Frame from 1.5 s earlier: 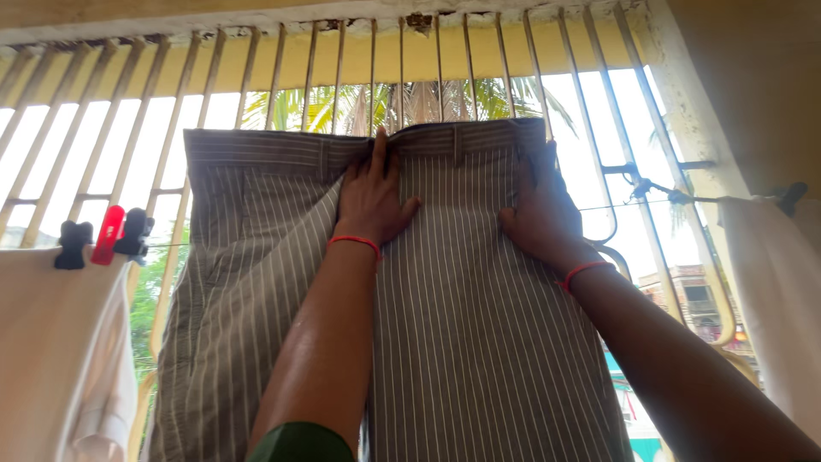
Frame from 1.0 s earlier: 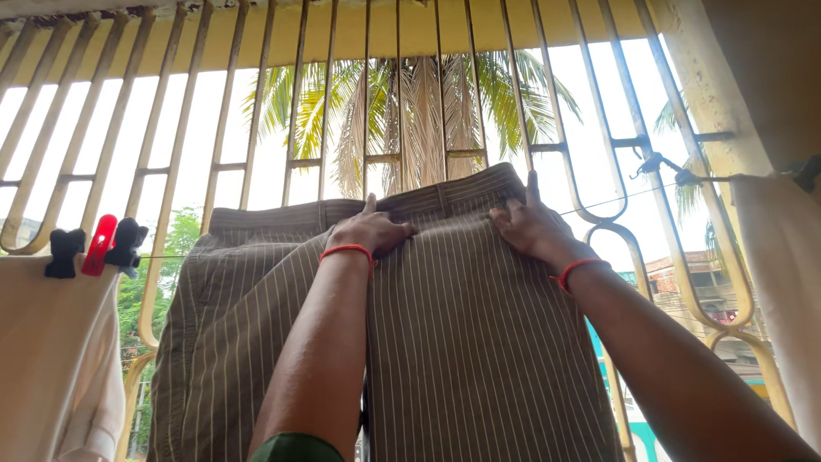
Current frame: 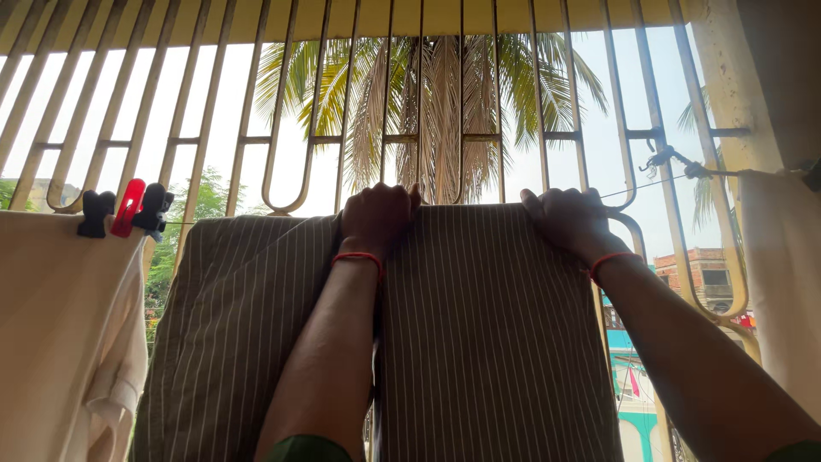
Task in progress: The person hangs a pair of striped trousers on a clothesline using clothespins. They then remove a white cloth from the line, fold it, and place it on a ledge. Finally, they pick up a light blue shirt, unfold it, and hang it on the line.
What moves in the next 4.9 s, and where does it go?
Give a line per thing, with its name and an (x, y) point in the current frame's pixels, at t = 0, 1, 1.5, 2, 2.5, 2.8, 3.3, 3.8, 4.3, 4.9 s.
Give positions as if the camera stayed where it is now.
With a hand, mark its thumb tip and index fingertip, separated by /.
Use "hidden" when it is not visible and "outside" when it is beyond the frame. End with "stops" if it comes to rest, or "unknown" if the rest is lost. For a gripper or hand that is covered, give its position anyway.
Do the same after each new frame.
grey striped trousers: (398, 334) (382, 323) (379, 322) (409, 323) (411, 321) (429, 333) (437, 319) (430, 326) (434, 325) (431, 313)
left hand: (419, 189)/(394, 217) (411, 209)/(384, 208) (373, 204)/(354, 226) (302, 203)/(273, 222) (301, 191)/(266, 179) (298, 198)/(280, 199) (308, 187)/(282, 210) (338, 187)/(321, 204) (341, 236)/(313, 224) (333, 216)/(308, 230)
right hand: (525, 194)/(549, 218) (490, 195)/(504, 190) (450, 223)/(469, 192) (386, 212)/(387, 211) (411, 219)/(430, 245) (422, 222)/(435, 236) (419, 198)/(436, 206) (425, 208)/(447, 208) (464, 223)/(471, 226) (553, 212)/(552, 217)

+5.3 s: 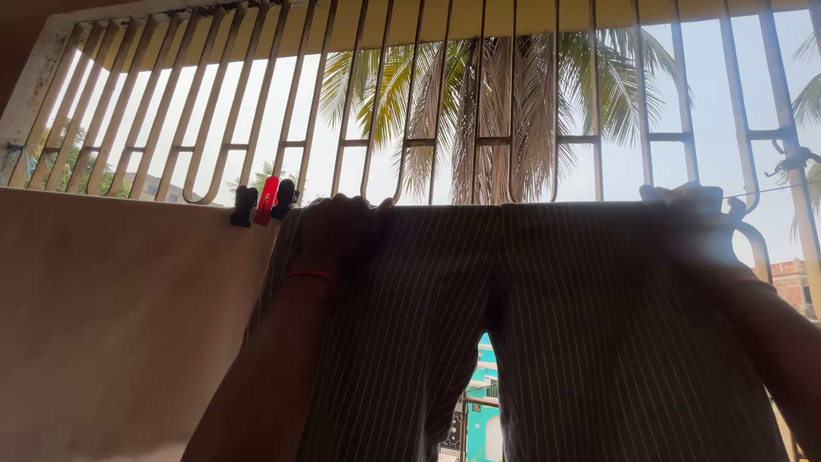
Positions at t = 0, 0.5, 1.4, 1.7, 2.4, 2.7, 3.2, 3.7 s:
grey striped trousers: (495, 314) (516, 308) (483, 314) (482, 315) (493, 317) (497, 317) (514, 316) (530, 324)
left hand: (390, 197)/(356, 225) (427, 184)/(406, 198) (363, 211)/(338, 215) (357, 201)/(335, 229) (388, 210)/(385, 189) (418, 238)/(403, 203) (445, 218)/(422, 209) (560, 238)/(531, 196)
right hand: (656, 215)/(656, 195) (687, 179)/(685, 180) (449, 202)/(462, 190) (431, 216)/(456, 218) (417, 234)/(431, 202) (422, 242)/(439, 195) (524, 228)/(552, 200) (667, 205)/(680, 210)

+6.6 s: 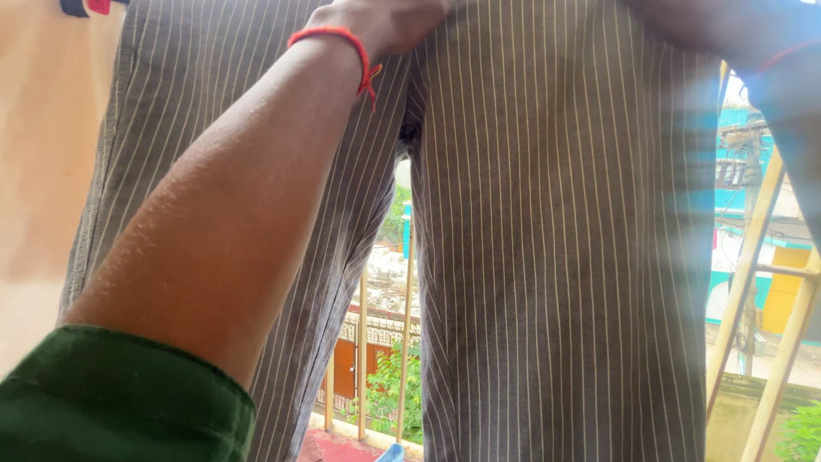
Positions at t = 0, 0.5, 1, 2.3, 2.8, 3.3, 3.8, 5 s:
grey striped trousers: (434, 180) (397, 183) (400, 186) (424, 151) (437, 150) (462, 138) (421, 138) (431, 125)
left hand: outside/(423, 15) (431, 2)/(425, 12) (416, 44)/(398, 31) outside outside outside outside outside

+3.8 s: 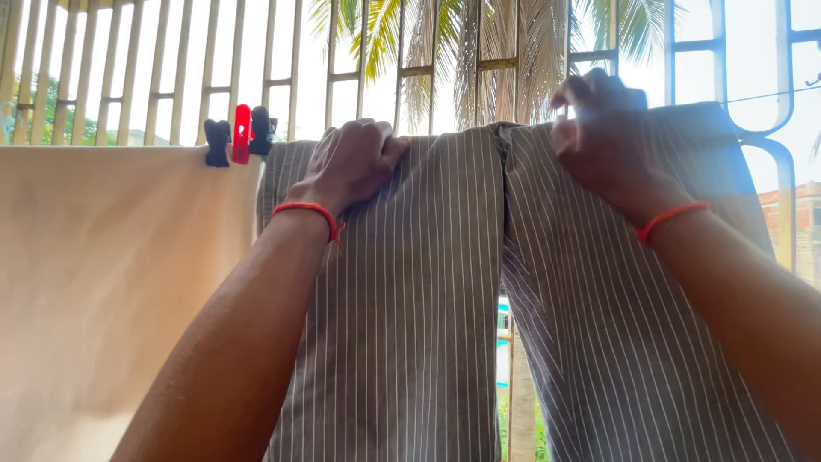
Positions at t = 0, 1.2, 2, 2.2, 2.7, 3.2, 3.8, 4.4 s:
grey striped trousers: (507, 280) (523, 269) (588, 274) (579, 271) (558, 263) (545, 260) (569, 271) (547, 269)
left hand: (406, 140)/(382, 152) (314, 95)/(291, 95) (372, 103)/(358, 90) (386, 98)/(384, 95) (437, 121)/(400, 145) (402, 96)/(382, 130) (406, 137)/(380, 127) (355, 132)/(327, 140)
right hand: (563, 119)/(563, 114) (515, 126)/(535, 128) (653, 114)/(654, 119) (622, 117)/(641, 133) (564, 208)/(585, 157) (541, 157)/(547, 129) (582, 127)/(587, 143) (555, 194)/(584, 196)

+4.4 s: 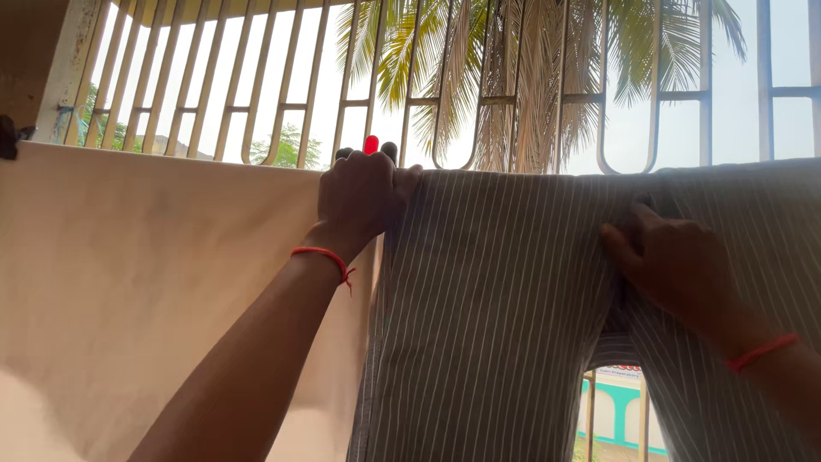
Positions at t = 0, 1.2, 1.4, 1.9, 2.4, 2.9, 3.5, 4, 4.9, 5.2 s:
grey striped trousers: (603, 311) (618, 285) (629, 307) (619, 316) (616, 318) (549, 329) (527, 320) (529, 310) (550, 349) (546, 370)
left hand: (417, 169)/(387, 175) (414, 133)/(410, 126) (407, 142)/(404, 124) (458, 133)/(454, 126) (508, 171)/(499, 163) (591, 202)/(567, 222) (557, 128)/(555, 139) (564, 128)/(538, 134) (566, 229)/(564, 223) (567, 252)/(565, 241)
right hand: (607, 236)/(635, 239) (631, 119)/(649, 119) (619, 144)/(650, 158) (621, 171)/(622, 174) (772, 197)/(794, 188) (782, 239)/(780, 248) (793, 142)/(780, 121) (806, 123)/(816, 126) (815, 181)/outside (642, 179)/(641, 147)

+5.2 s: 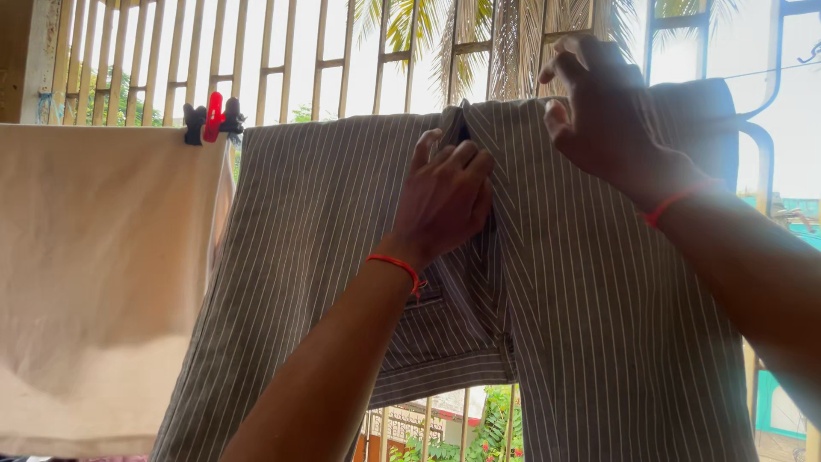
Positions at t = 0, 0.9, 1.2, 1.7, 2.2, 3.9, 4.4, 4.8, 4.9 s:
grey striped trousers: (468, 282) (493, 269) (506, 269) (487, 254) (488, 272) (512, 291) (511, 286) (501, 286) (497, 287)
left hand: (485, 179)/(484, 170) (384, 102)/(358, 114) (353, 114)/(336, 134) (334, 97)/(308, 87) (429, 151)/(398, 97) unknown
right hand: (552, 105)/(551, 74) (491, 109)/(525, 109) (511, 79)/(541, 101) (494, 99)/(519, 100) (510, 122)/(512, 106) (550, 130)/(565, 133) (561, 116)/(574, 118) (593, 117)/(615, 149) (600, 110)/(622, 137)

